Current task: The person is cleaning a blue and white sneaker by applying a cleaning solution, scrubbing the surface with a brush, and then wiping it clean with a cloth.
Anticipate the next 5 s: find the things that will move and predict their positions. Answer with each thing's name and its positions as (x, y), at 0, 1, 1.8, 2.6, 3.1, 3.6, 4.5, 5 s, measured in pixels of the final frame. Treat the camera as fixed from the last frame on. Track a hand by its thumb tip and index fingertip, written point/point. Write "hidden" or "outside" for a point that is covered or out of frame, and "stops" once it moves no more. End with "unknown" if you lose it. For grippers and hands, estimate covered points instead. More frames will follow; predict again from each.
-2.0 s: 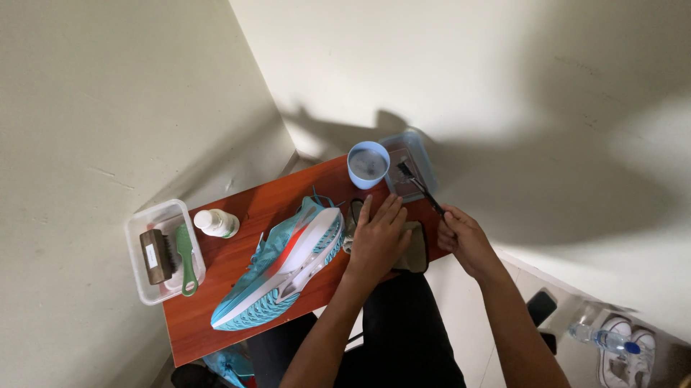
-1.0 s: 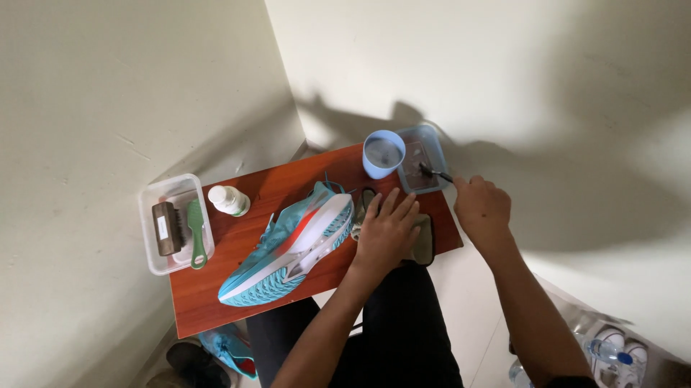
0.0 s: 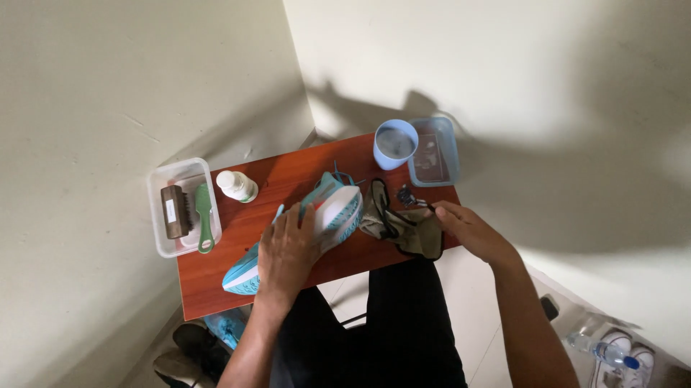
blue and white sneaker: (302, 228) (299, 269) (303, 271) (302, 268) (303, 270) (305, 275) (301, 271) (301, 267)
black long-handled brush: (434, 208) (389, 238) (406, 235) (415, 233) (402, 245) (404, 229) (407, 235) (406, 245)
left hand: (316, 237)/(310, 207) (347, 284)/(343, 245) (344, 275)/(344, 246) (348, 277)/(344, 243) (347, 279)/(344, 246) (347, 276)/(349, 248) (341, 272)/(346, 245) (349, 278)/(344, 243)
right hand: (436, 205)/(421, 214) (381, 235)/(411, 234) (395, 232)/(420, 234) (400, 229)/(429, 235) (380, 245)/(412, 244) (389, 226)/(417, 231) (396, 232)/(421, 237) (385, 243)/(417, 248)

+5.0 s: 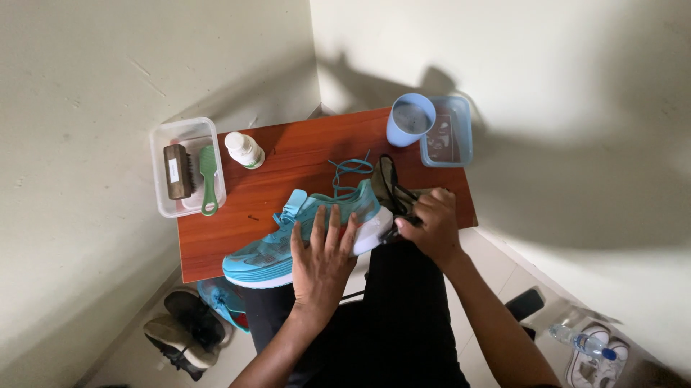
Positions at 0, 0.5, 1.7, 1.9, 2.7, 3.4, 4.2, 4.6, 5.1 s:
blue and white sneaker: (308, 236) (308, 235) (337, 221) (341, 231) (279, 253) (274, 334) (291, 333) (296, 334) (297, 338)
black long-handled brush: (413, 223) (422, 205) (395, 222) (401, 219) (345, 225) (337, 288) (352, 309) (363, 301) (371, 283)
left hand: (354, 252)/(353, 215) (356, 253)/(354, 216) (378, 261)/(297, 220) (343, 266)/(300, 231) (308, 289)/(226, 245) (328, 350)/(244, 325) (337, 334)/(263, 330) (341, 334)/(275, 333) (345, 347)/(275, 341)
right hand: (394, 219)/(424, 227) (408, 194)/(434, 212) (390, 254)/(365, 183) (405, 235)/(371, 179) (349, 226)/(314, 204) (321, 290)/(346, 292) (318, 325)/(360, 308) (327, 320)/(370, 304) (343, 290)/(374, 286)

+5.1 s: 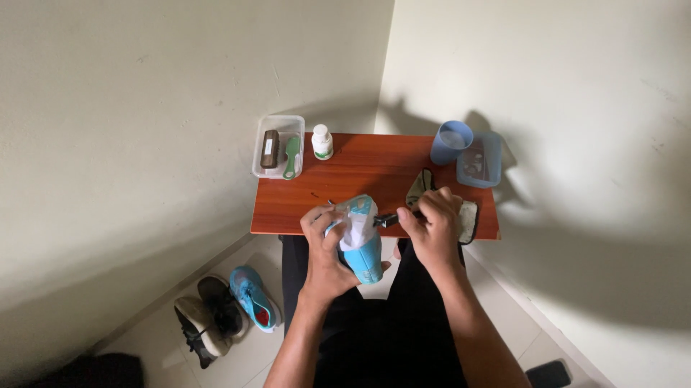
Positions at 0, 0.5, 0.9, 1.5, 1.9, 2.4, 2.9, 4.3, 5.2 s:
blue and white sneaker: (358, 236) (369, 240) (368, 236) (365, 228) (368, 226) (361, 227) (362, 228) (358, 234) (354, 227)
black long-handled brush: (417, 213) (428, 211) (431, 211) (419, 219) (430, 218) (417, 211) (404, 229) (402, 214) (390, 235)
left hand: (388, 261)/(348, 223) (396, 263)/(366, 229) (395, 260)/(362, 225) (392, 246)/(355, 214) (397, 245)/(361, 211) (390, 246)/(348, 214) (392, 246)/(350, 213) (387, 257)/(346, 223) (384, 248)/(338, 215)
right hand: (397, 209)/(417, 223) (397, 210)/(424, 224) (404, 211)/(428, 225) (398, 217)/(419, 229) (402, 215)/(425, 228) (399, 200)/(411, 224) (382, 227)/(401, 240) (383, 200)/(403, 227) (369, 227)/(394, 244)

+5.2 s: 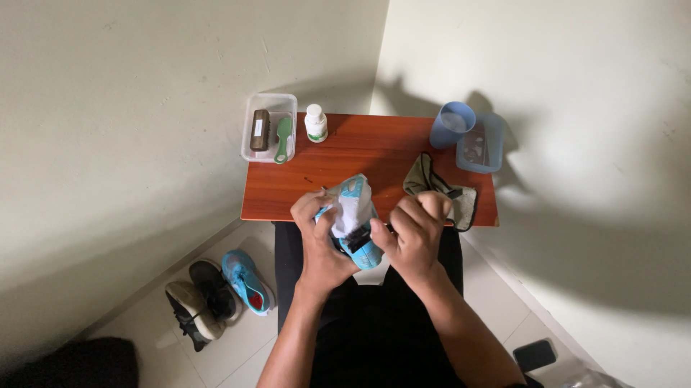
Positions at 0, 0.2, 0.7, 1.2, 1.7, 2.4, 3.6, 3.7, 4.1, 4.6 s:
blue and white sneaker: (354, 220) (357, 219) (384, 208) (383, 206) (378, 210) (368, 217) (367, 214) (367, 215) (375, 217) (387, 210)
black long-handled brush: (392, 227) (421, 207) (435, 213) (445, 196) (433, 184) (409, 195) (404, 204) (408, 196) (433, 186) (443, 200)
left hand: (385, 241)/(338, 207) (386, 237)/(342, 206) (407, 225)/(381, 198) (406, 227)/(376, 190) (407, 234)/(372, 191) (395, 244)/(362, 199) (393, 243)/(358, 196) (392, 244)/(359, 197) (400, 246)/(369, 201) (410, 232)/(380, 195)
right hand: (369, 220)/(395, 236) (397, 201)/(417, 221) (401, 210)/(424, 230) (429, 183)/(438, 208) (425, 165)/(429, 197) (399, 173)/(410, 208) (400, 182)/(400, 215) (406, 174)/(405, 206) (396, 178)/(421, 206) (405, 204)/(430, 209)

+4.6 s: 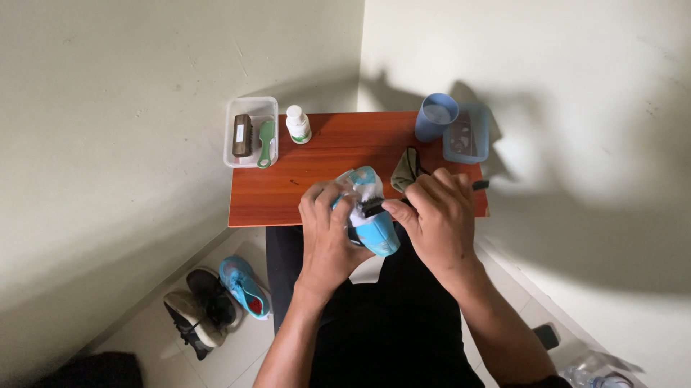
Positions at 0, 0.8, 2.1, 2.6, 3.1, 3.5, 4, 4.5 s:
blue and white sneaker: (367, 210) (346, 211) (359, 205) (341, 211) (333, 210) (341, 181) (356, 174) (365, 174)
black long-handled brush: (423, 196) (385, 196) (420, 218) (378, 239) (395, 196) (400, 161) (396, 159) (439, 158)
left hand: (394, 230)/(358, 195) (366, 244)/(333, 179) (371, 231)/(354, 175) (355, 237)/(318, 189) (342, 241)/(309, 192) (335, 204)/(328, 130) (349, 164)/(342, 132) (371, 198)/(347, 142)
right hand: (384, 203)/(412, 205) (388, 191)/(379, 194) (425, 226)/(395, 203) (384, 249)/(365, 220) (396, 202)/(386, 180) (394, 166)/(383, 149) (385, 161)/(369, 153) (400, 155)/(420, 166)

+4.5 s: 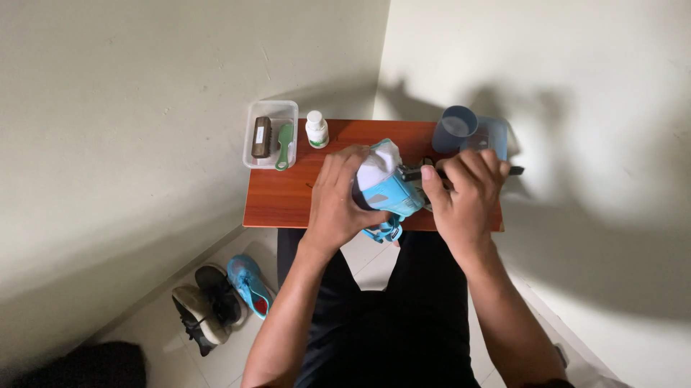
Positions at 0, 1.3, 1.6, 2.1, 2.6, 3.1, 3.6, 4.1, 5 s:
blue and white sneaker: (384, 183) (397, 178) (395, 176) (388, 165) (392, 166) (387, 165) (389, 167) (388, 174) (392, 170)
black long-handled brush: (459, 172) (484, 175) (475, 174) (443, 177) (461, 164) (452, 161) (456, 173) (474, 159) (468, 173)
left hand: (388, 207)/(368, 152) (413, 189)/(381, 155) (408, 185)/(375, 155) (393, 170)/(362, 153) (408, 169)/(365, 149) (405, 164)/(363, 152) (405, 173)/(362, 154) (401, 182)/(358, 160) (406, 179)/(367, 159)
right hand: (421, 167)/(439, 178) (425, 169)/(455, 175) (417, 168)/(446, 174) (382, 172)/(414, 188) (398, 157)/(427, 172) (393, 153)/(425, 171) (398, 173)/(427, 183) (424, 154)/(449, 167) (407, 172)/(438, 181)

